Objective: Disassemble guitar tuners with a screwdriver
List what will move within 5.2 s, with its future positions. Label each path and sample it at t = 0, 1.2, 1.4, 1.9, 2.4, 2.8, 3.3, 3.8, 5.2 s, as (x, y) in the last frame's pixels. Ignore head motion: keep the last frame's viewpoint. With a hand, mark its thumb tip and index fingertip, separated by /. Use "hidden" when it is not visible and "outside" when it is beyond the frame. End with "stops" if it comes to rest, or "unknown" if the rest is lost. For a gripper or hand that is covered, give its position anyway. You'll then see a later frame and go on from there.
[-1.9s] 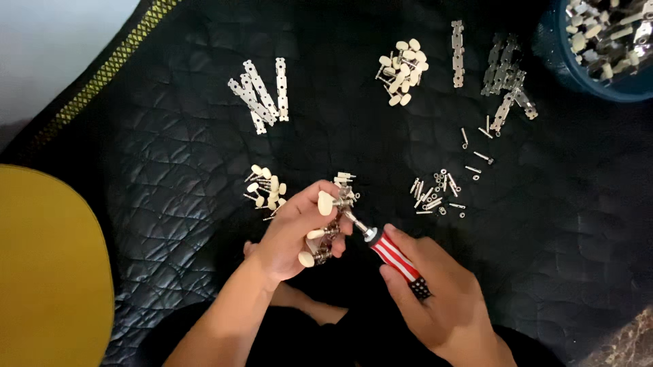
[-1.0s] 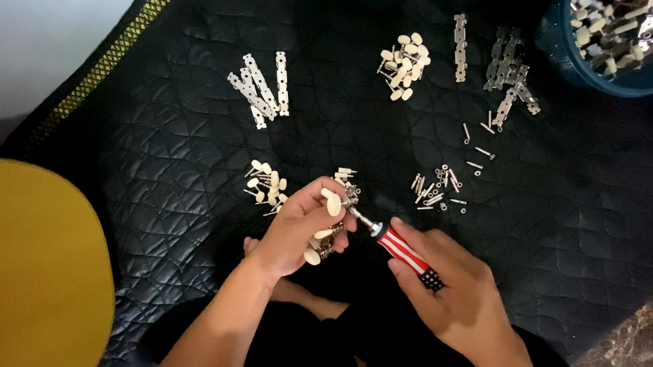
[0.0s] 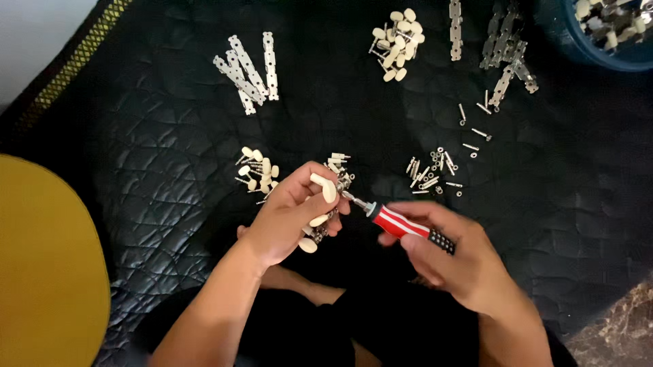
flag-patterned screwdriver: (403, 225) (401, 213) (407, 206) (410, 199) (427, 200) (430, 198) (411, 197) (388, 191) (400, 200)
metal guitar tuner strip with cream knobs: (325, 213) (325, 200) (326, 202) (327, 199) (347, 207) (344, 205) (338, 200) (331, 190) (331, 201)
left hand: (336, 193)/(337, 191) (331, 180)/(333, 180) (333, 183)/(334, 180) (334, 180)/(335, 179) (356, 189)/(355, 194) (350, 186)/(352, 190) (336, 181)/(345, 183) (328, 169)/(333, 172) (341, 180)/(337, 184)
right hand: (406, 238)/(387, 211) (438, 216)/(414, 210) (421, 233)/(425, 204) (458, 205)/(453, 171) (455, 212)/(470, 180) (455, 219)/(460, 181) (435, 204)/(436, 179) (395, 211)/(401, 177) (442, 196)/(424, 182)

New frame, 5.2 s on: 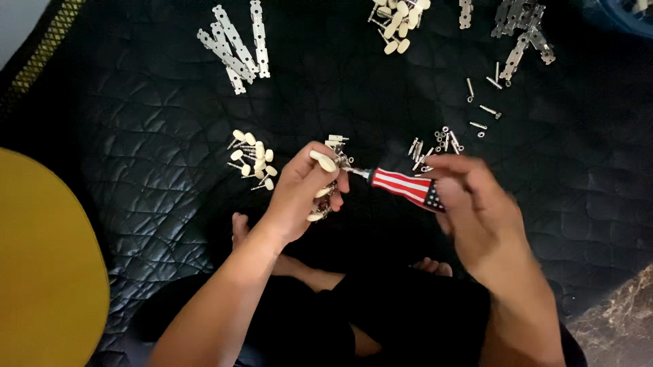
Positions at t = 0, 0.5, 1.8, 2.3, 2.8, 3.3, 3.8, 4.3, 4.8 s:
flag-patterned screwdriver: (402, 186) (407, 185) (408, 188) (408, 190) (416, 179) (382, 168) (374, 166) (372, 164) (365, 166)
left hand: (338, 164)/(334, 169) (333, 161)/(331, 167) (327, 158)/(344, 160) (331, 153)/(339, 166) (336, 155)/(342, 168) (328, 174)/(327, 180) (326, 175)/(328, 172) (324, 177)/(325, 172) (326, 179)/(325, 176)
right hand: (448, 181)/(428, 165) (422, 207)/(419, 183) (417, 211)/(409, 174) (417, 209)/(410, 181) (398, 189)/(413, 182) (379, 180)/(384, 169) (362, 167)/(360, 152) (365, 166)/(362, 155) (361, 172)/(360, 161)

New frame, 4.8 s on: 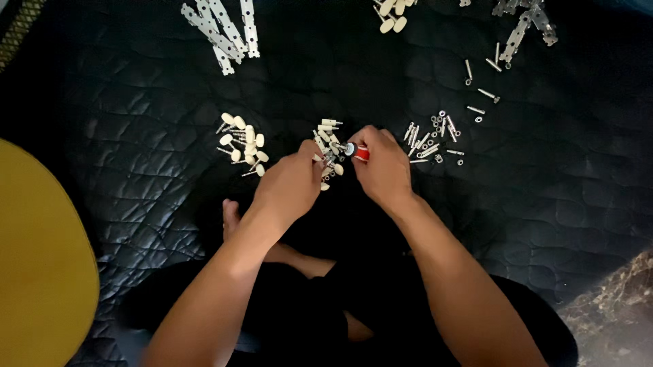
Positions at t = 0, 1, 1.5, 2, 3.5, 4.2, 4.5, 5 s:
flag-patterned screwdriver: (358, 152) (363, 149) (366, 146) (393, 129) (393, 177) (376, 201) (377, 199) (392, 189)
metal guitar tuner strip with cream knobs: (328, 175) (328, 176) (332, 164) (313, 144) (307, 128) (309, 139) (313, 140) (317, 136)
small metal screw: hidden hidden (339, 149) (354, 139) hidden hidden hidden hidden
left hand: (317, 164)/(316, 162) (327, 162)/(329, 151) (333, 158)/(334, 139) (310, 131)/(307, 105) (299, 121)/(304, 107) (299, 132)/(307, 131) (305, 135)/(314, 135) (306, 144)/(317, 130)
right hand: (354, 159)/(353, 147) (340, 163)/(350, 163) (346, 157)/(355, 148) (361, 137)/(371, 131) (382, 208)/(403, 161) (375, 221)/(382, 186) (376, 218)/(381, 186) (411, 216)/(398, 182)

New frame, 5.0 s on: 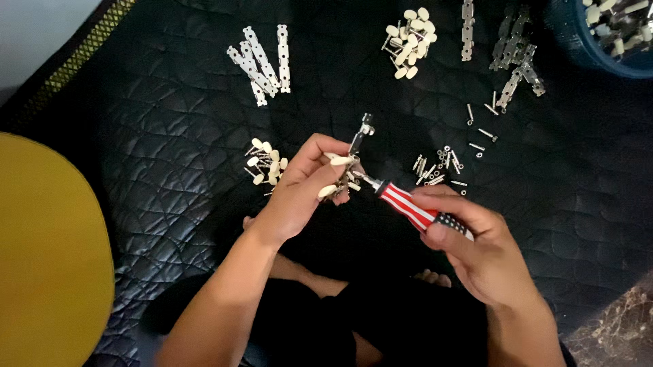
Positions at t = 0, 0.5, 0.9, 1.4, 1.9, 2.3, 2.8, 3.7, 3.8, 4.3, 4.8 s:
flag-patterned screwdriver: (413, 208) (411, 211) (411, 207) (423, 204) (406, 207) (417, 210) (407, 213) (402, 211) (407, 209) (419, 252) (411, 318)
metal guitar tuner strip with cream knobs: (351, 159) (354, 161) (355, 160) (360, 164) (347, 157) (354, 166) (351, 164) (352, 163) (349, 160) (348, 194) (341, 264)
left hand: (342, 165)/(351, 155) (344, 164)/(354, 158) (345, 162)/(355, 156) (354, 172)/(364, 160) (342, 158)/(345, 162) (349, 176)/(352, 169) (340, 163)/(346, 163) (345, 164)/(342, 168) (344, 162)/(340, 167) (345, 197)/(346, 197) (342, 259)/(343, 262)
right hand: (430, 232)/(419, 202) (408, 234)/(408, 196) (412, 230)/(411, 207) (431, 223)/(429, 193) (405, 233)/(414, 196) (435, 231)/(422, 198) (432, 222)/(408, 200) (423, 220)/(405, 195) (405, 231)/(411, 198) (419, 286)/(425, 240) (423, 337)/(424, 297)

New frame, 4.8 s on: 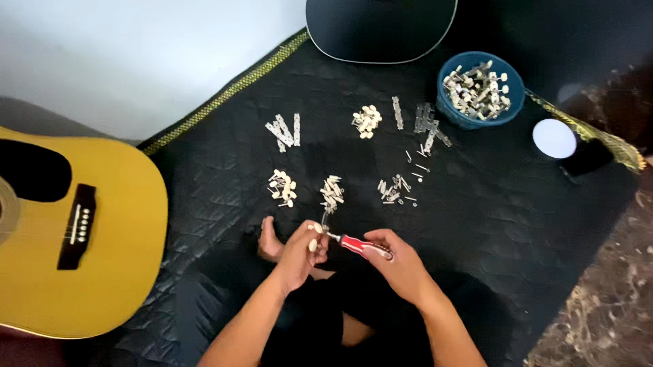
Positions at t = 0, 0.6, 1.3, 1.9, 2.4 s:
flag-patterned screwdriver: (359, 246) (348, 240) (349, 235) stops
metal guitar tuner strip with cream knobs: (319, 233) (315, 220) stops
left hand: (320, 229)/(321, 232) (318, 216)/(318, 217) stops
right hand: (365, 251)/(367, 237) (342, 254)/(352, 234) (347, 250)/(358, 227) (360, 236)/(361, 227) (354, 235)/(354, 229)

